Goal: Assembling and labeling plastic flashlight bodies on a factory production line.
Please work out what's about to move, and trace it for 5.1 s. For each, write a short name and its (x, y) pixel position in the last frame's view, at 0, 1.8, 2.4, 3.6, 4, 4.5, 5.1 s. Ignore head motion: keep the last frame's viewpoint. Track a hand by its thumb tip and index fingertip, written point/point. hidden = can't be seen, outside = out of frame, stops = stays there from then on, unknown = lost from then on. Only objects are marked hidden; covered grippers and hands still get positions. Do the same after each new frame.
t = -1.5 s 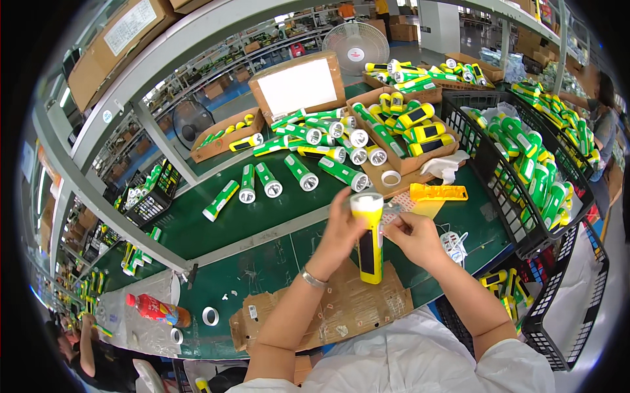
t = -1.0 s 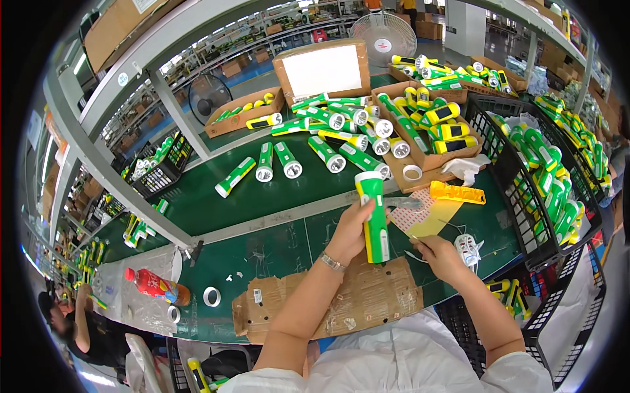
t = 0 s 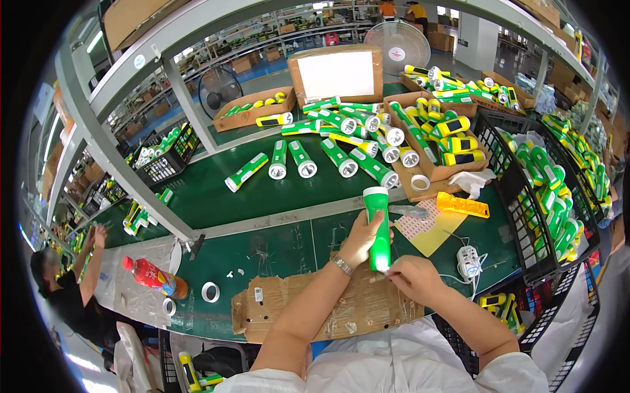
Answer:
green and yellow flashlight: (378, 229) (498, 329) hidden hidden hidden hidden hidden
green and yellow flashlight: (339, 158) (350, 153) (372, 186) (412, 261) (416, 261) (418, 248) (401, 224)
thin stick tool: (384, 278) hidden hidden (423, 246) (421, 235) (421, 230) (427, 243)
left hand: (383, 209)/(385, 213) (350, 174)/(350, 154) (373, 197)/(358, 170) (378, 203)/(400, 213) (380, 206)/(400, 213) (382, 200)/(397, 199) (398, 212)/(401, 207)
right hand: (391, 277)/(391, 271) (496, 345)/(483, 343) (516, 306)/(519, 302) (423, 252)/(429, 249) (425, 251)/(429, 250) (420, 238)/(424, 239) (432, 250)/(430, 245)

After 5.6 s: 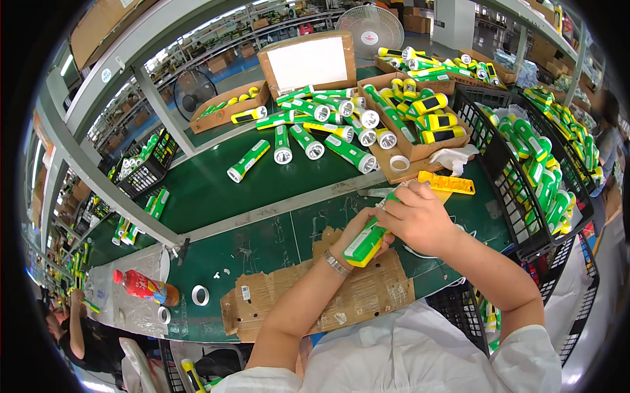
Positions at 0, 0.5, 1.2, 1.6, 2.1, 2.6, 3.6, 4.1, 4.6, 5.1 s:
green and yellow flashlight: (371, 237) (375, 219) (361, 211) (361, 215) (376, 211) (379, 215) (465, 210) (545, 159) hidden hidden
green and yellow flashlight: (282, 143) (282, 143) (282, 143) (282, 143) (282, 143) (282, 143) (282, 143) (289, 134) (312, 166) (378, 234)
thin stick tool: (400, 235) (388, 246) (380, 274) (378, 272) (403, 226) (401, 228) (492, 230) (468, 232) (443, 234) (419, 235)
left hand: (377, 210)/(390, 222) (376, 195)/(386, 206) (362, 191)/(367, 192) (361, 194)/(367, 200) (367, 192)/(379, 190) (370, 196)/(371, 187) (338, 165)/(339, 163) (303, 155)/(283, 154) (326, 177)/(307, 154) (345, 181)/(367, 186)
right hand: (390, 224)/(383, 213) (395, 249)/(398, 247) (378, 269)/(379, 264) (373, 265)/(376, 260) (397, 225)/(379, 238) (404, 230)/(378, 238) (486, 232)/(467, 237) (552, 169)/(542, 173) (504, 159)/(498, 153) (418, 244)/(419, 242)

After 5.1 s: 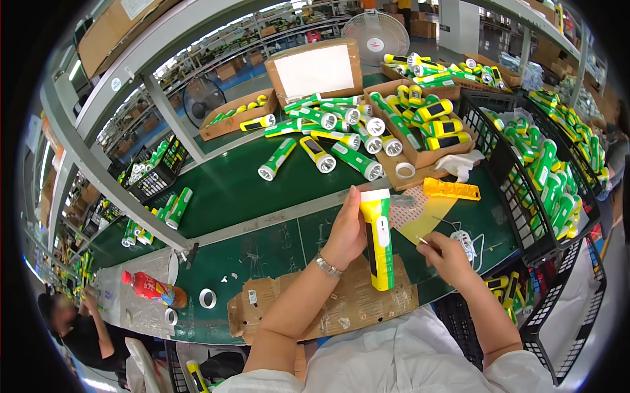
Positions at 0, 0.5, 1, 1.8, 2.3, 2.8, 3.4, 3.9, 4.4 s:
green and yellow flashlight: (379, 240) (399, 245) (404, 226) (382, 222) (386, 221) (365, 216) (362, 216) (368, 210) (403, 260)
thin stick tool: (424, 242) (417, 228) (419, 214) (409, 229) (395, 237) (382, 270) (377, 269) hidden hidden
left hand: (350, 188)/(373, 193) (379, 200)/(392, 200) (407, 222)/(386, 185) (378, 201)/(396, 206) (386, 202)/(399, 211) (367, 196)/(371, 198) (360, 196)/(369, 203) (369, 195)/(371, 195) (407, 286)/(409, 247)
right hand: (423, 251)/(424, 248) (418, 245)/(424, 240) (418, 222)/(423, 224) (423, 233)/(422, 224) (404, 242)/(409, 236) (389, 272)/(389, 266) (378, 266)/(379, 260) (399, 218)/(398, 210) (410, 249)/(412, 235)

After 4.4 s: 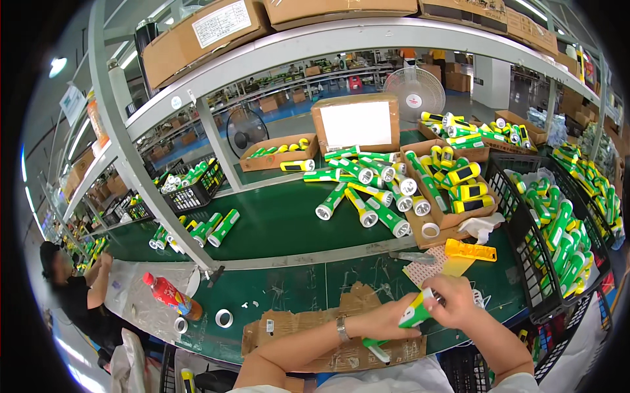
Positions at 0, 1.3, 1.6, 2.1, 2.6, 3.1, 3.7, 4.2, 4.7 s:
green and yellow flashlight: (417, 309) (362, 275) (377, 277) (390, 279) (496, 225) (557, 201) hidden hidden hidden
green and yellow flashlight: (360, 206) (360, 206) (360, 206) (360, 206) (364, 207) (363, 207) (389, 268) (408, 294) (413, 290)
thin stick tool: hidden (380, 298) (400, 300) (414, 294) hidden hidden (422, 290) (427, 286) (418, 276)
left hand: (417, 334)/(423, 300) (363, 255)/(372, 267) (381, 262)/(386, 266) (390, 260)/(400, 267) (373, 226)/(365, 210) (373, 224)/(365, 207) (364, 232)/(376, 228) (391, 247)/(409, 252) (399, 251)/(411, 254)
right hand: (425, 301)/(427, 289) (384, 308)/(386, 297) (375, 313)/(374, 307) (395, 300)/(391, 302) (517, 239)/(506, 244) (560, 195)/(557, 202) (428, 302)/(436, 294) (422, 291)/(424, 289) (427, 289)/(432, 286)

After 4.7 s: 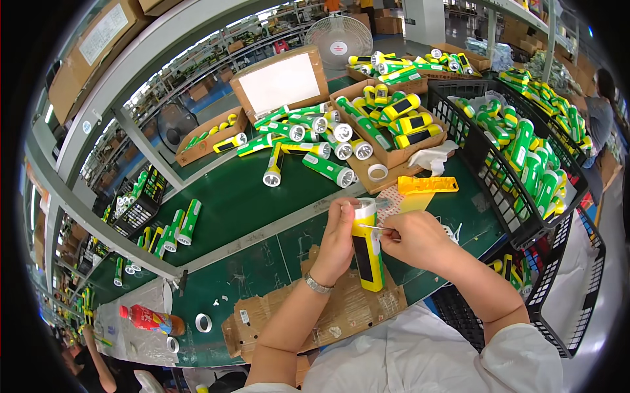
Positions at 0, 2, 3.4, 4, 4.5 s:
green and yellow flashlight: (367, 245) (349, 223) (342, 224) (464, 169) (500, 125)
thin stick tool: (372, 227) (368, 252) hidden hidden hidden
left hand: (342, 204)/(357, 204) (347, 203)/(357, 203) (340, 205)/(351, 211) (341, 188)/(341, 167) (341, 180)/(330, 156)
right hand: (386, 239)/(391, 234) (373, 254)/(379, 251) (348, 259)/(366, 243) (449, 202)/(444, 188) (505, 129)/(493, 137)

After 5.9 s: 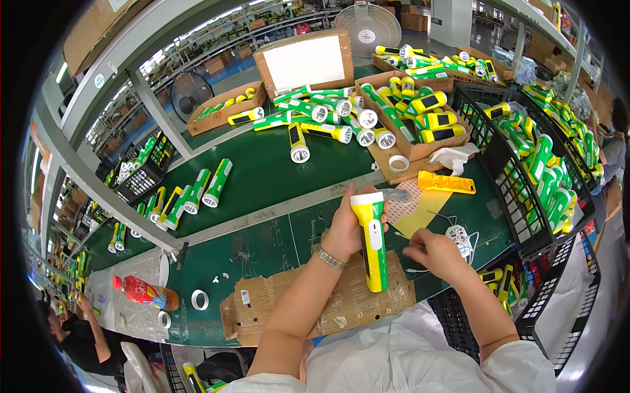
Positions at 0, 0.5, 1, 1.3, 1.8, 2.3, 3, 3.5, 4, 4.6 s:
green and yellow flashlight: (371, 242) (378, 244) (384, 238) (390, 216) (365, 212) (376, 227) (368, 201) (366, 203) (364, 210) (372, 204)
thin stick tool: hidden (399, 236) (397, 224) (411, 208) (409, 221) hidden hidden (386, 284) (375, 280) hidden
left hand: (354, 185)/(374, 192) (359, 188)/(381, 197) (363, 187)/(388, 194) (404, 221)/(388, 176) (360, 192)/(379, 195) (380, 201)/(393, 215) (371, 188)/(369, 183) (368, 187)/(371, 184) (361, 188)/(370, 196) (369, 184)/(378, 186)
right hand: (408, 257)/(418, 250) (404, 244)/(403, 236) (406, 238)/(412, 234) (410, 215)/(415, 217) (415, 234)/(414, 227) (395, 231)/(399, 224) (382, 258)/(385, 250) (384, 264)/(387, 259) (375, 265)/(379, 260) (382, 224)/(369, 239)

